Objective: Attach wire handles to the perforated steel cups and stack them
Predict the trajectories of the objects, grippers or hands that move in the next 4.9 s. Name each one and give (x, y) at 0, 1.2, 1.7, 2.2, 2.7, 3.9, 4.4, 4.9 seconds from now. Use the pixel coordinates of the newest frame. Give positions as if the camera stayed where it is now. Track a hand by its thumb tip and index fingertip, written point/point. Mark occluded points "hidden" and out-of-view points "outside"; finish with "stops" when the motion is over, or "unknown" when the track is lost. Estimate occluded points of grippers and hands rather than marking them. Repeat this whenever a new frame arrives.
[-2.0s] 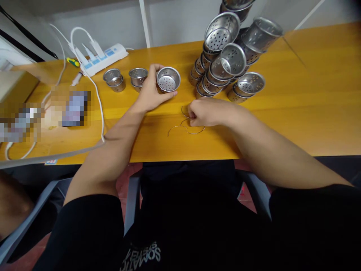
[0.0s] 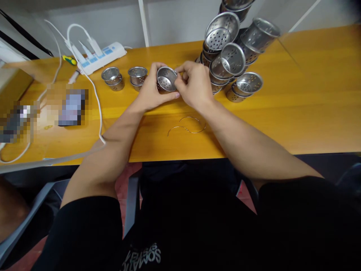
perforated steel cup: (166, 80) (164, 81) (164, 81) (164, 82) (166, 84) (164, 77) (171, 85) (276, 71)
curved wire handle: (175, 75) (170, 80) (170, 81) (170, 82) (170, 84) hidden hidden hidden
left hand: (180, 99)/(166, 70) (173, 96)/(167, 74) (173, 98)/(167, 74) (176, 98)/(169, 74) (177, 99)/(169, 81) (178, 91)/(165, 66) (172, 105)/(165, 65) (172, 93)/(167, 74)
right hand: (166, 81)/(168, 74) (160, 84)/(174, 82) (159, 87)/(174, 82) (160, 86)/(175, 83) (160, 85)/(175, 85) (163, 94)/(162, 85) (175, 108)/(182, 98) (259, 85)/(282, 83)

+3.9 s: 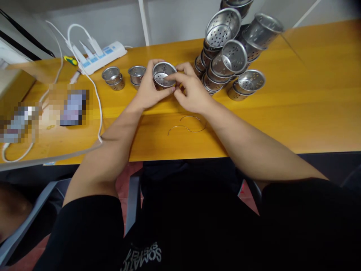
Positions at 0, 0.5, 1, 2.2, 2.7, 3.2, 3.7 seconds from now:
perforated steel cup: (164, 76) (170, 83) (279, 67) (259, 77) stops
curved wire handle: (199, 131) (199, 131) (199, 131) (199, 131) (199, 131) (199, 131) (192, 126)
left hand: (178, 90)/(165, 65) (173, 104)/(165, 64) (172, 92)/(167, 73) (173, 93)/(168, 78) (173, 84)/(166, 72) (146, 74)/(135, 72) (175, 87)/(159, 88)
right hand: (163, 93)/(162, 84) (175, 108)/(182, 96) (261, 83)/(284, 80) (240, 103)/(271, 61) (250, 92)/(272, 57) (213, 133)/(204, 126) (201, 129)/(201, 130)

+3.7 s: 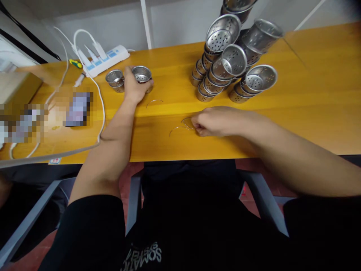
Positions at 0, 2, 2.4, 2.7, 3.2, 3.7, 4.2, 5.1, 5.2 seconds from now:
perforated steel cup: (141, 76) (155, 72) (156, 76) (163, 77) (164, 80) (167, 82) (171, 84) stops
curved wire handle: (193, 127) (172, 103) (175, 89) (180, 87) (179, 86) (180, 79) (181, 81) (175, 86) (175, 86)
left hand: (176, 89)/(161, 90) (167, 86)/(159, 60) (172, 86)/(155, 66) (176, 91)/(163, 66) (177, 96)/(164, 73) unknown
right hand: (202, 130)/(202, 132) (178, 111)/(174, 106) (167, 92)/(170, 89) (169, 86)/(171, 80) (171, 84)/(172, 80) (167, 87)/(172, 76) (170, 83)/(173, 77) (170, 88)/(179, 87) (169, 88)/(180, 86)

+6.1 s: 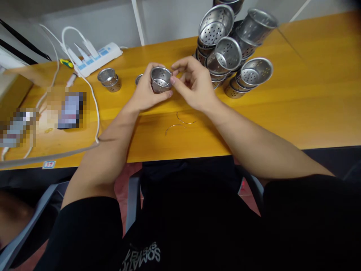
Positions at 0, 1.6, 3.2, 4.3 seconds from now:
perforated steel cup: (161, 80) hidden (265, 68) (263, 66)
left hand: (172, 99)/(164, 70) (169, 88)/(163, 61) (169, 91)/(161, 67) (153, 82)/(144, 65)

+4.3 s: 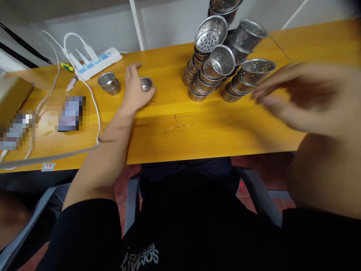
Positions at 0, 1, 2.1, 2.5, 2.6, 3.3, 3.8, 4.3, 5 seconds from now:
perforated steel cup: (146, 84) (149, 80) (153, 82) (152, 76) (152, 77) (155, 81) (157, 79) (163, 86) (167, 89)
curved wire handle: (182, 125) (177, 119) (178, 116) (172, 112) (174, 115) (174, 95) (173, 89) (174, 83) (176, 84)
left hand: (153, 86)/(143, 69) (158, 88)/(145, 67) (168, 94)/(153, 75) (162, 89)/(149, 63) (163, 91)/(149, 64) (166, 94)/(154, 68) (171, 94)/(157, 70) (173, 108)/(164, 78) (174, 112)/(168, 79)

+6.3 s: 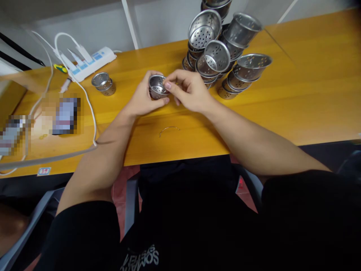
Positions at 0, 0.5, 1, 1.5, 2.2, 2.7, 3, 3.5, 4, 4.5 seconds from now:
perforated steel cup: (158, 87) (158, 87) (178, 103) (218, 100) (215, 97) stops
perforated steel cup: (102, 81) (102, 81) (102, 81) (102, 81) (102, 81) (109, 77) (116, 77) (135, 75) (143, 80) (142, 79)
curved wire handle: (168, 128) (168, 128) (168, 128) (168, 128) (168, 128) (168, 128) (166, 127) (172, 118) (159, 107) (163, 88)
left hand: (167, 106)/(161, 78) (167, 106)/(160, 77) (168, 120)/(168, 82) (162, 94)/(158, 80) (134, 73)/(105, 63) (143, 86)/(129, 79) unknown
right hand: (158, 87)/(164, 87) (162, 103)/(155, 95) (184, 114)/(183, 113) (219, 110)/(216, 111) (209, 117)/(221, 120) (176, 129)/(174, 126) (175, 126)/(175, 129) (179, 120)/(177, 119) (170, 116)/(165, 109) (157, 96)/(164, 94)

